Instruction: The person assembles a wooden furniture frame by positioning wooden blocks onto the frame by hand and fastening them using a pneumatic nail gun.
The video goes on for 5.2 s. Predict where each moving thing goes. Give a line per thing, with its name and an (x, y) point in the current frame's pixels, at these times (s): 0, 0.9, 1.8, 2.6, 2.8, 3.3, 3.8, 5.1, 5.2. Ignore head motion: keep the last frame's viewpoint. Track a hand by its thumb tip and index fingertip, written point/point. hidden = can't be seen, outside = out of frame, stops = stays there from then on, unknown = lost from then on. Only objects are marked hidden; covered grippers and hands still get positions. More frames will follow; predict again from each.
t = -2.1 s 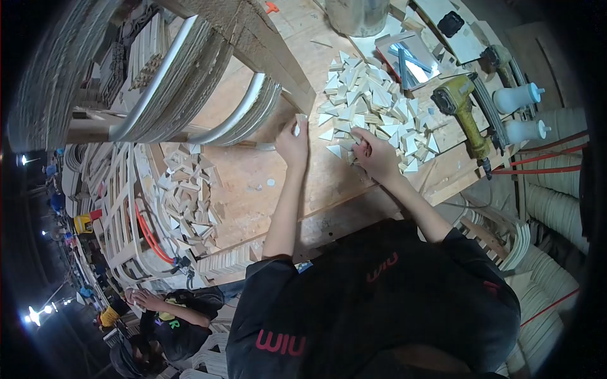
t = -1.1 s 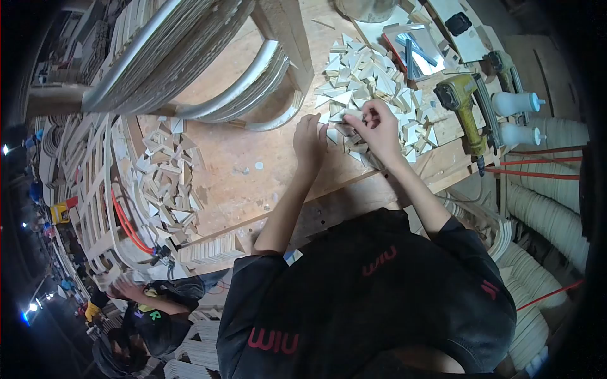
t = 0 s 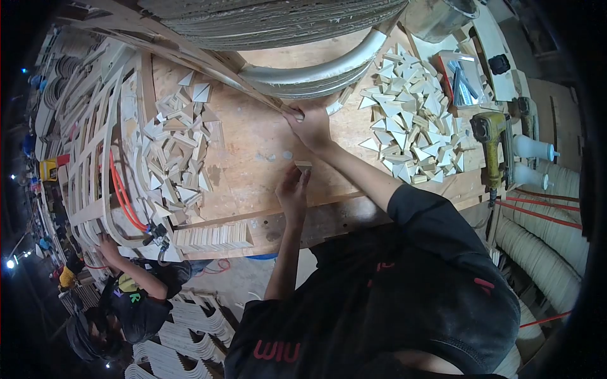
triangular wooden block: (303, 165) (374, 40) hidden hidden hidden hidden hidden hidden hidden
triangular wooden block: hidden hidden hidden hidden hidden (398, 171) (419, 170) hidden hidden
left hand: (307, 173)/(300, 161) (371, 58)/(351, 39) (431, 147)/(424, 114) unknown
right hand: (288, 114)/(293, 108) (348, 145)/(344, 132) (433, 140)/(430, 125) (414, 162)/(412, 153) (411, 170)/(410, 157) (403, 170)/(402, 163) (425, 167)/(426, 161) (499, 161)/(522, 157) (492, 160)/(520, 154)

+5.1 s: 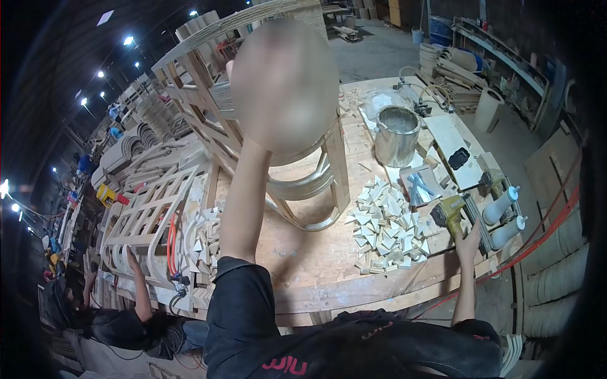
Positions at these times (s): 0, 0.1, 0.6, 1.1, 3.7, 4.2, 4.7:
right hand: (461, 230)/(479, 215) (454, 234)/(476, 214) (451, 231)/(469, 206) (451, 233)/(468, 213) unknown

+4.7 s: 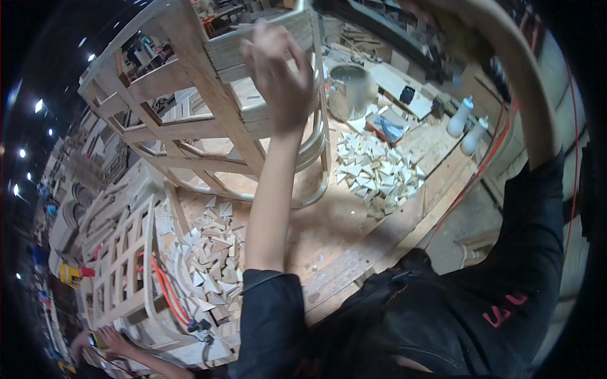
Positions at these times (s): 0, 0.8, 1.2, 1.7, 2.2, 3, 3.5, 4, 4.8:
yellow pneumatic nail gun: hidden (366, 33) (355, 36) (353, 42) (345, 59) (353, 105) (349, 106) (344, 122) (368, 133)

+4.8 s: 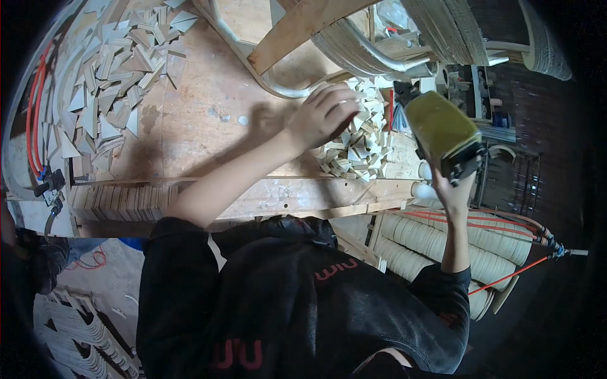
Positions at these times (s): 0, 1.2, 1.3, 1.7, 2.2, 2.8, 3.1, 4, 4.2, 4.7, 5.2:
yellow pneumatic nail gun: (442, 137) (347, 110) (347, 111) (343, 114) (329, 115) (330, 115) (352, 132) (317, 113) (312, 115) (311, 116) (320, 114)
left hand: (358, 109)/(358, 93) (315, 91)/(310, 88) (314, 92)/(310, 88) (308, 92)/(309, 87) (299, 94)/(303, 81) (303, 102)/(306, 80) (265, 101)/(248, 72) (278, 75)/(258, 43) (276, 77)/(255, 45) (278, 75)/(259, 45) (267, 73)/(261, 45)
right hand: (430, 159)/(445, 144) (355, 131)/(359, 105) (354, 131)/(358, 105) (352, 132)/(354, 108) (344, 129)/(340, 105) (344, 131)/(345, 113) (350, 133)/(351, 139) (319, 109)/(310, 114) (314, 112)/(309, 119) (315, 110)/(303, 115) (324, 108)/(308, 109)

